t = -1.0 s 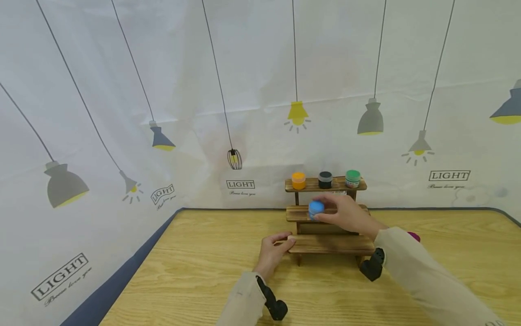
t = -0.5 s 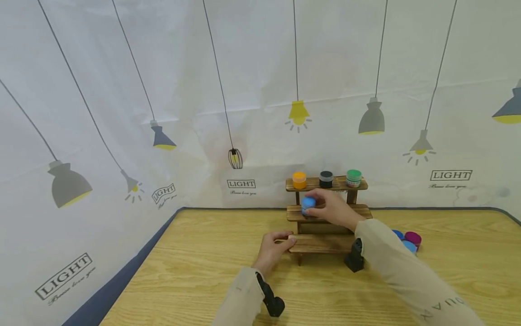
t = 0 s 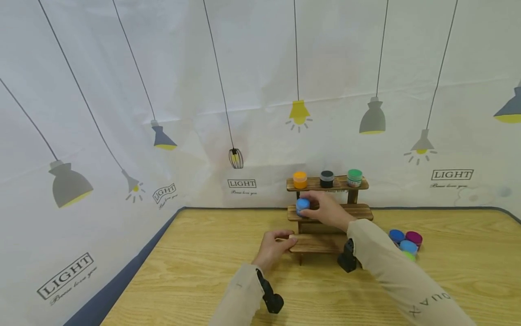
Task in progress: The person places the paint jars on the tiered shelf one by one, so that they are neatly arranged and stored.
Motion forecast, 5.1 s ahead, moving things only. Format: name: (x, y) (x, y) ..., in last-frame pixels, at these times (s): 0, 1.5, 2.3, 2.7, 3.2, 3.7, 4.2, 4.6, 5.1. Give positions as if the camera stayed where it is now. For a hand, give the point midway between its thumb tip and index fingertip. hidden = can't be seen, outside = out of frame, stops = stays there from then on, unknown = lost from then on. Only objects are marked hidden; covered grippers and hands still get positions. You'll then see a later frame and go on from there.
magenta paint jar: (414, 240) (414, 240) (414, 240) (414, 240) (414, 240) (414, 240) (417, 239) (423, 243) (430, 251)
right hand: (298, 202) (304, 200) (351, 197) (387, 208) (411, 220) (404, 228) (401, 229) (410, 231) (415, 237)

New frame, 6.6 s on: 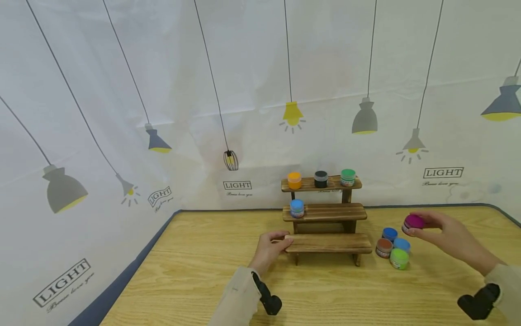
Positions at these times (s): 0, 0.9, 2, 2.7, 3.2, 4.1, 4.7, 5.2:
magenta paint jar: (413, 225) (340, 210) (326, 207) stops
right hand: (402, 219) (333, 206) (321, 203) (323, 200) (342, 200) (392, 228) (391, 236) (390, 236)

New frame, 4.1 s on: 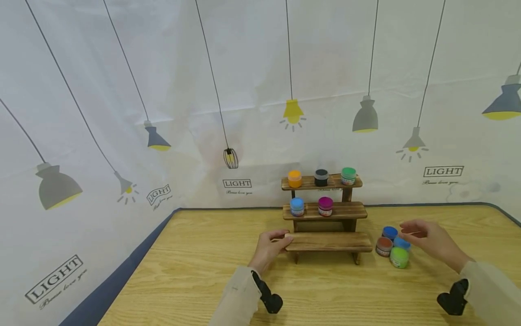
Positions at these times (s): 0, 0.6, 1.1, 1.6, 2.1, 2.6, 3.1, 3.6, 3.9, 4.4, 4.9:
light blue paint jar: (402, 244) (402, 243) (402, 242) (411, 248) (416, 252) (416, 251) (418, 245) (407, 237) (392, 230) (370, 217) (358, 208)
right hand: (392, 227) (391, 235) (390, 235) (399, 236) (403, 240) (402, 245) (405, 237) (394, 229) (382, 223) (361, 211) (351, 202)

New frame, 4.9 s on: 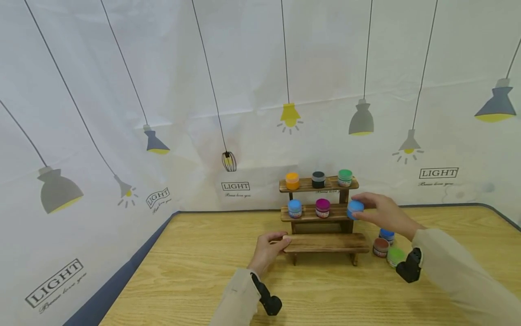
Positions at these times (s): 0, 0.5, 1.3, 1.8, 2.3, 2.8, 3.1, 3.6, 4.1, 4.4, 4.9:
right hand: (348, 203) (344, 201) (344, 202) (345, 200) (362, 205) (378, 223) (384, 234) (388, 244) (385, 250) stops

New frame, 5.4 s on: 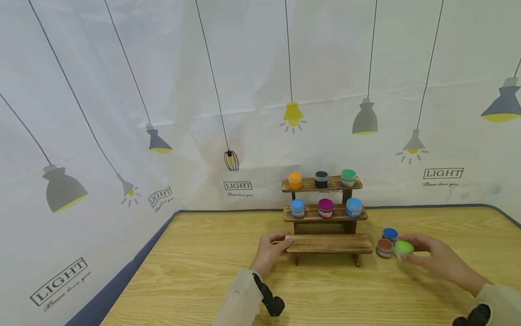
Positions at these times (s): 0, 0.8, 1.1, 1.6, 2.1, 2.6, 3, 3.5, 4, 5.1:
lime green paint jar: (404, 250) (358, 243) (336, 243) (313, 242) (303, 238) stops
right hand: (392, 243) (351, 236) (330, 236) (308, 235) (300, 232) (299, 233) (299, 233) (297, 233) (297, 232) (363, 231)

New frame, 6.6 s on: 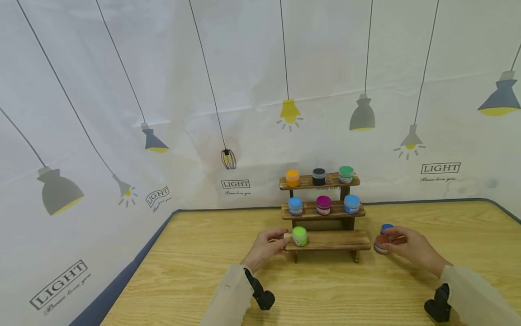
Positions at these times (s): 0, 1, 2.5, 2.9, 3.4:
brown paint jar: (382, 244) (384, 247) (384, 238) (371, 238) (348, 240)
right hand: (375, 236) (375, 241) (375, 231) (363, 232) (342, 233)

